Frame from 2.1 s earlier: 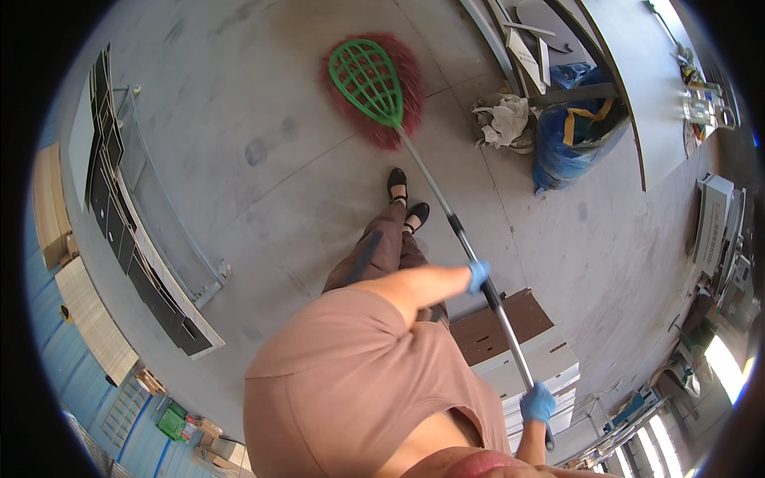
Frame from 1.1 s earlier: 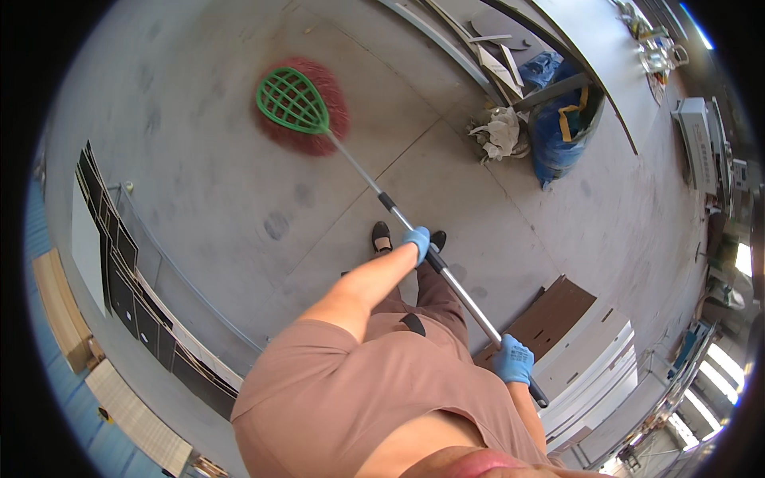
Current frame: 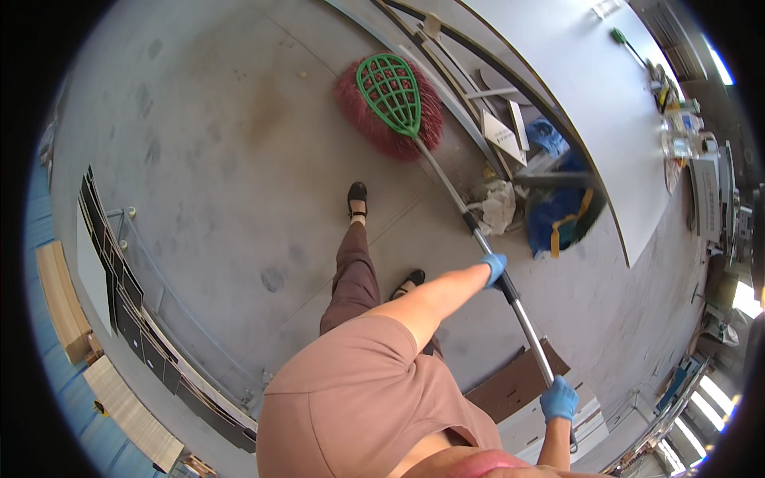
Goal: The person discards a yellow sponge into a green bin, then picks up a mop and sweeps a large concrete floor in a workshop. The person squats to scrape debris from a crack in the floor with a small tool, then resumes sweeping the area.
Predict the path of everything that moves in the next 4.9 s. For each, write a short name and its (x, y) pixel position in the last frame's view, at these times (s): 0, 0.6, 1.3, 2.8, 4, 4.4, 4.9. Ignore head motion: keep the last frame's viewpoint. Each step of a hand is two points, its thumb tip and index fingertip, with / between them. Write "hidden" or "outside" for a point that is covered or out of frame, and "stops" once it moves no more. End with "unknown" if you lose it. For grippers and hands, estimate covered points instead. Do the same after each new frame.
mop with green frame and red strings: (414, 135) (287, 5) (330, 24) (285, 15) (320, 125) (269, 122) (194, 56)
left hand: (503, 260)/(505, 267) (364, 64)/(366, 72) (418, 122)/(423, 130) (363, 78)/(364, 90) (501, 237)/(503, 249) (409, 209)/(414, 215) (266, 114)/(269, 119)
right hand: (551, 390)/(553, 388) (417, 118)/(422, 119) (483, 242)/(504, 255) (424, 133)/(436, 144) (615, 351)/(618, 349) (502, 309)/(515, 311) (281, 189)/(298, 198)

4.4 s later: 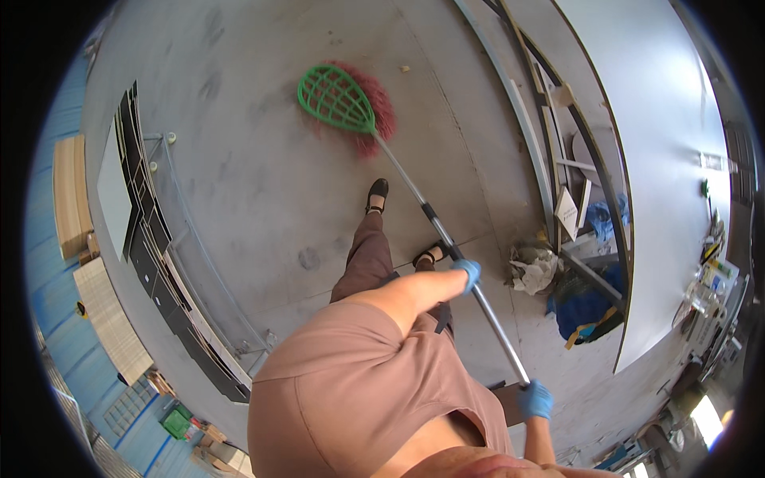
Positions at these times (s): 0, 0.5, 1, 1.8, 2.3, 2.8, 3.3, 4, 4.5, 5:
mop with green frame and red strings: (373, 131) (305, 19) (398, 111) (332, 50) (303, 44) (301, 121) (302, 60) (355, 83) (409, 100) (449, 120)
left hand: (477, 270)/(479, 275) (372, 122)/(374, 127) (444, 314)/(440, 321) (370, 174)/(370, 179) (361, 188)/(361, 191) (356, 253)/(355, 255) (336, 151)/(343, 164) (380, 171)/(385, 183) (433, 180)/(434, 188) (457, 172)/(454, 179)
right hand: (521, 386)/(528, 390) (394, 248)/(406, 259) (439, 442)/(444, 447) (376, 302)/(378, 308) (375, 320)/(383, 326) (362, 377)/(372, 383) (344, 280)/(358, 287) (494, 259)/(490, 263) (529, 236)/(528, 240) (541, 239)/(543, 244)

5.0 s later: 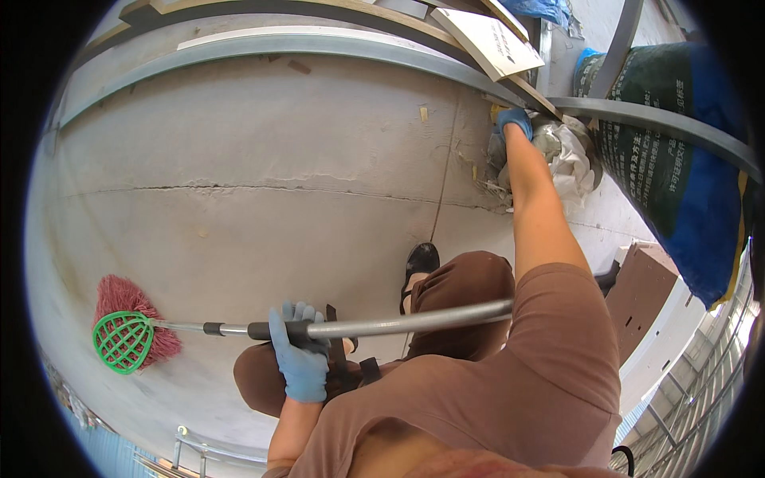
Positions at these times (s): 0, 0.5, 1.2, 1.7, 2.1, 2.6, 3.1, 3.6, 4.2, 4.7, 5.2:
mop with green frame and red strings: (153, 323) (161, 319) (171, 323) (163, 318) (159, 318) (156, 322) (152, 327) (151, 326) (152, 330) (139, 360) (135, 366)
crumpled yellow scrap: (496, 112) (494, 111) (493, 107) (473, 131) (420, 124) (416, 117) (403, 145) (420, 119) (417, 120) (292, 195) (211, 254)
small pale yellow tape piece: (423, 114) (423, 114) (423, 114) (423, 114) (423, 114) (423, 114) (423, 114) (423, 114) (424, 108) (267, 192) (191, 258)
left hand: (273, 312)/(292, 308) (277, 317)/(292, 306) (282, 323)/(296, 308) (285, 322)/(301, 310) (281, 321)/(299, 305) (279, 320)/(298, 305) (279, 325)/(299, 308) (278, 323)/(298, 307) (276, 325)/(296, 307) (275, 335)/(290, 320) (280, 360)/(298, 349)
right hand: (501, 111)/(509, 111) (500, 112)/(505, 115) (498, 109)/(502, 113) (478, 127)/(478, 123) (424, 115)/(426, 111) (426, 114)/(430, 105) (412, 143)/(415, 141) (429, 116)/(434, 114) (426, 115)/(425, 120) (295, 187)/(296, 185) (210, 248)/(212, 241)

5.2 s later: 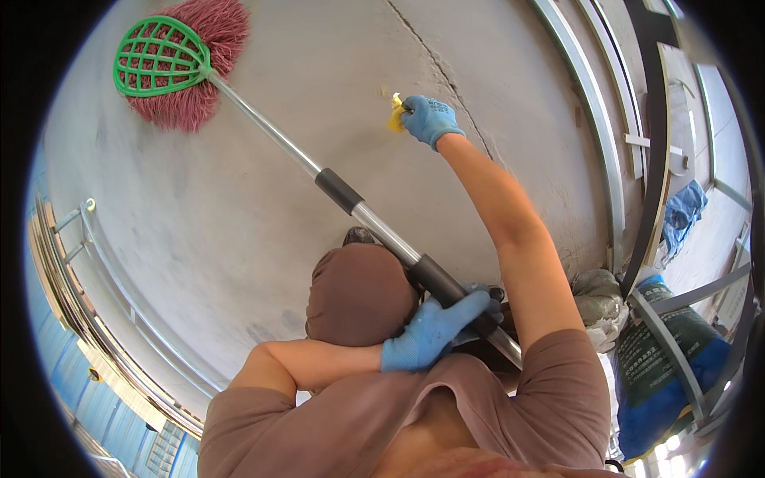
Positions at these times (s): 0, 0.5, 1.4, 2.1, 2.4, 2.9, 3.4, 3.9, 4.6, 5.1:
mop with green frame and red strings: (209, 73) (192, 69) (190, 69) (192, 67) (194, 64) (192, 67) (190, 68) (189, 69) stops
crumpled yellow scrap: (397, 117) (383, 94) (352, 139) (416, 69) (420, 89) (426, 82) (423, 79) (424, 69) (421, 0) (421, 0)
small pale yellow tape piece: (397, 98) (386, 76) (350, 117) (409, 56) (414, 33) stops
left hand: (485, 297)/(495, 299) (472, 289)/(486, 289) (465, 291)/(478, 292) (470, 279)/(483, 279) (470, 281)/(485, 279) (470, 283)/(480, 288) (468, 291)/(477, 290) (462, 289)/(469, 290) (459, 288)/(471, 291) (462, 290)/(479, 283)
right hand: (407, 113)/(407, 110) (389, 94)/(396, 95) (363, 137)/(366, 137) (426, 73)/(428, 72) (423, 102)/(426, 103) (428, 80)/(431, 88) (430, 83)/(434, 82) (424, 78)/(434, 82) (404, 101)/(409, 103) (391, 99)/(394, 99)

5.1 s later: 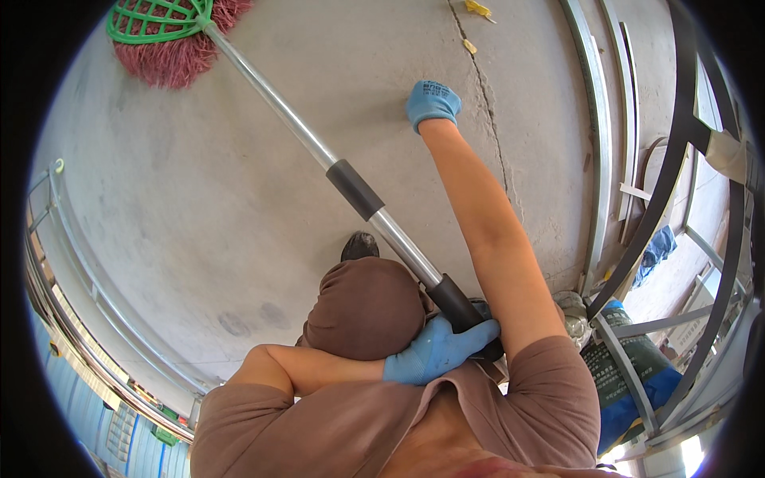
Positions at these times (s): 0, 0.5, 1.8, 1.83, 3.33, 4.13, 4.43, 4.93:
mop with green frame and red strings: (204, 23) (207, 23) (216, 19) (217, 18) (219, 13) (176, 5) outside outside
small pale yellow tape piece: (470, 47) (470, 47) (473, 44) (474, 44) (533, 35) (533, 35) (533, 35) hidden
left hand: (496, 327)/(502, 317) (493, 327)/(498, 317) (487, 330)/(491, 322) (487, 330)/(491, 322) (485, 311)/(486, 305) (480, 308)/(465, 283) (439, 269)/(429, 248) (332, 150)/(356, 158)
right hand: (418, 102)/(418, 101) (419, 98)/(416, 97) (476, 49)/(479, 52) (475, 51)/(478, 53) (485, 65)/(482, 71) (491, 383)/(486, 382) (488, 431)/(487, 421) (532, 388)/(510, 342)

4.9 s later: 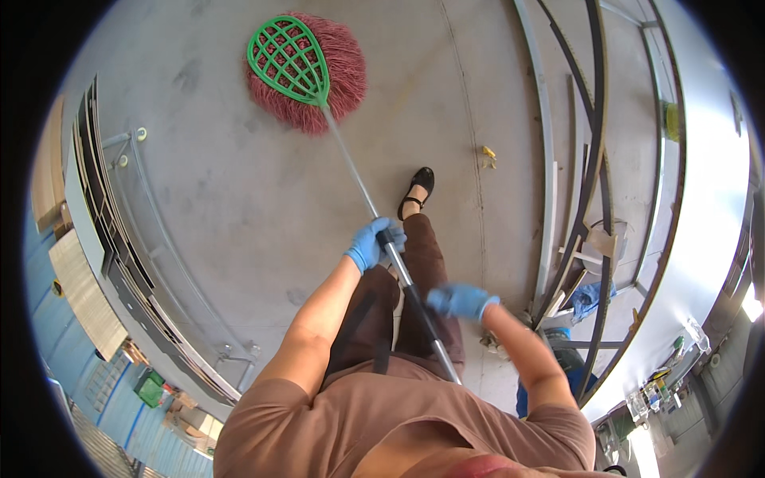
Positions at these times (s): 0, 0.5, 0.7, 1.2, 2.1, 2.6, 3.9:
left hand: (385, 220)/(393, 223) (403, 237)/(415, 240) (407, 237)/(417, 239) (420, 225)/(417, 227) (423, 218)/(420, 222) (423, 217)/(420, 221) (424, 214)/(424, 218)
right hand: (434, 304)/(433, 294) (434, 106)/(435, 108) (424, 96)/(428, 99) (429, 99)/(432, 102) stops

